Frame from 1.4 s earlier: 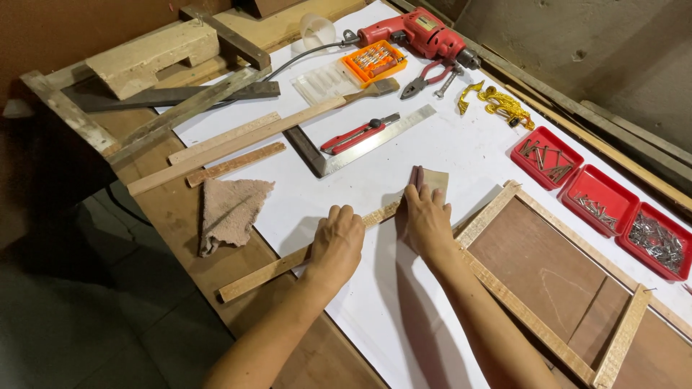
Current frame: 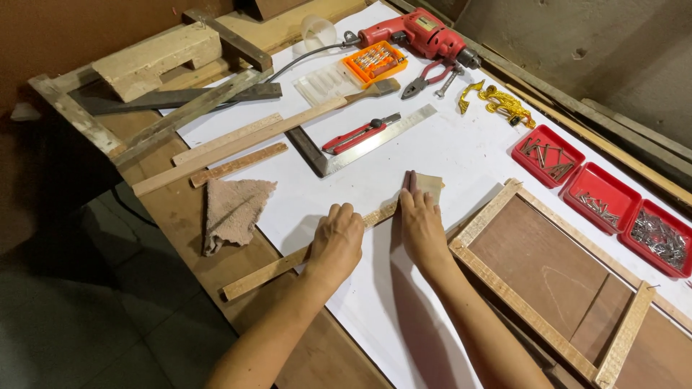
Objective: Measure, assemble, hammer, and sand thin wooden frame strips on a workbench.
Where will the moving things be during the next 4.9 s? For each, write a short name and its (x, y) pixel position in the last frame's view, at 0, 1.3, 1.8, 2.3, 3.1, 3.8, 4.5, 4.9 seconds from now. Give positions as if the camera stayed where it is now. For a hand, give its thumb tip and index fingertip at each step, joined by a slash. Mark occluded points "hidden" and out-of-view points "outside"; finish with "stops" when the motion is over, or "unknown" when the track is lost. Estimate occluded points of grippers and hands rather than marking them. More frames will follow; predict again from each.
sandpaper-wrapped sanding block: (421, 201) (392, 219) (430, 199) (387, 212) (385, 217) (380, 219) (418, 201) (374, 224)
left hand: (350, 235)/(351, 234) (351, 236)/(352, 232) (348, 235)/(351, 230) (344, 227)/(348, 222) (348, 231)/(348, 225) (347, 227)/(349, 224) (342, 224)/(344, 225) (344, 232)/(347, 225)
right hand: (411, 213)/(410, 188) (389, 241)/(379, 210) (421, 207)/(420, 189) (380, 237)/(372, 207) (378, 242)/(373, 214) (381, 243)/(371, 213) (417, 216)/(409, 193) (372, 253)/(362, 218)

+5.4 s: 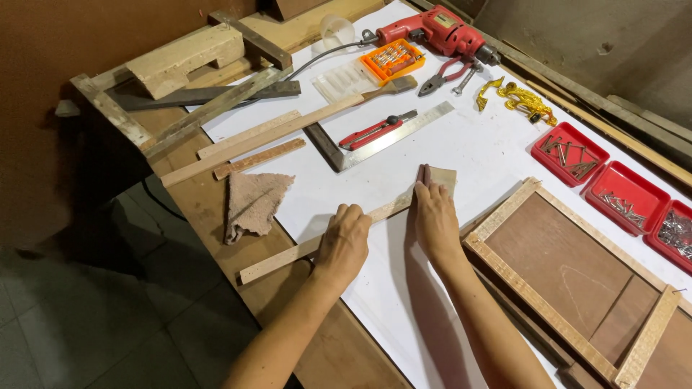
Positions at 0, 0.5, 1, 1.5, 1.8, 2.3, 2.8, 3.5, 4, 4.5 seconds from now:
sandpaper-wrapped sanding block: (436, 194) (405, 210) (409, 205) (440, 194) (388, 217) (435, 192) (388, 213) (392, 215) (427, 200) (431, 198)
right hand: (431, 203)/(422, 181) (401, 229)/(392, 202) (409, 217)/(398, 194) (428, 199)/(425, 186) (390, 232)/(378, 207) (423, 196)/(422, 185) (387, 237)/(375, 208) (388, 237)/(379, 208) (425, 210)/(416, 188) (422, 207)/(418, 188)

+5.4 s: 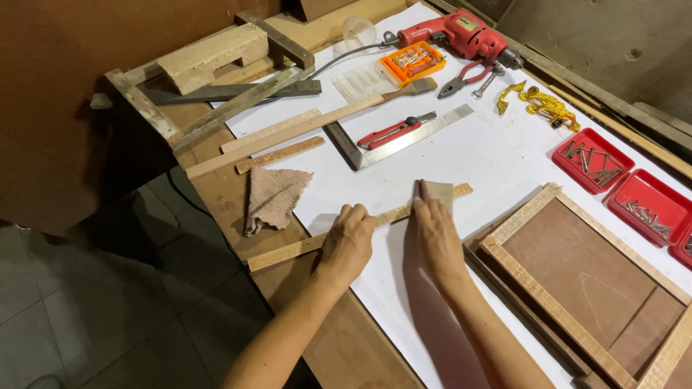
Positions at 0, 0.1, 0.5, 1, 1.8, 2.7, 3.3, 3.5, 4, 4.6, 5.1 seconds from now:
sandpaper-wrapped sanding block: (434, 209) (451, 203) (401, 222) (454, 199) (451, 201) (421, 216) (451, 208) (417, 222) (447, 211) (423, 234) (426, 302)
left hand: (364, 229)/(371, 229) (366, 231)/(370, 232) (365, 231)/(374, 226) (365, 231)/(370, 232) (362, 232)/(367, 235) (362, 233)/(367, 235) (362, 232)/(367, 234) (361, 236)/(363, 238) (363, 235)/(364, 237) (363, 235)/(365, 230) (381, 282)/(391, 276)
right hand: (431, 227)/(419, 197) (441, 211)/(438, 189) (399, 242)/(388, 214) (442, 206)/(439, 191) (437, 205)/(437, 194) (422, 234)/(414, 206) (437, 217)/(437, 196) (423, 248)/(407, 212) (436, 223)/(432, 198) (425, 253)/(416, 223) (423, 325)/(406, 292)

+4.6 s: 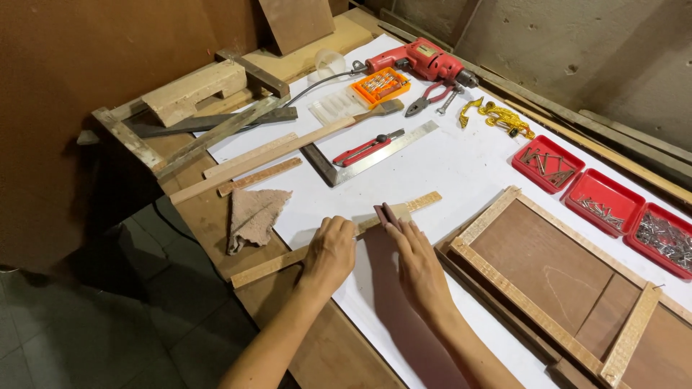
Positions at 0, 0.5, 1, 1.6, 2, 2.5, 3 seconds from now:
thin wooden strip: (336, 239) (343, 238) (343, 238) (347, 233) (332, 215) (284, 150) (269, 130)
sandpaper-wrapped sanding block: (399, 230) (407, 292) (398, 287) (398, 287) (398, 287) (398, 287) hidden
left hand: (346, 239)/(348, 234) (366, 280)/(374, 274) (352, 256)/(361, 246) (338, 244)/(345, 242) (327, 227)/(334, 221) (275, 161)/(286, 156) (265, 148)/(273, 138)
right hand: (404, 249)/(393, 222) (408, 317)/(389, 287) (387, 272)/(381, 252) (381, 229)/(366, 219) (361, 206)/(350, 202) (312, 143)/(302, 140) (292, 125)/(284, 122)

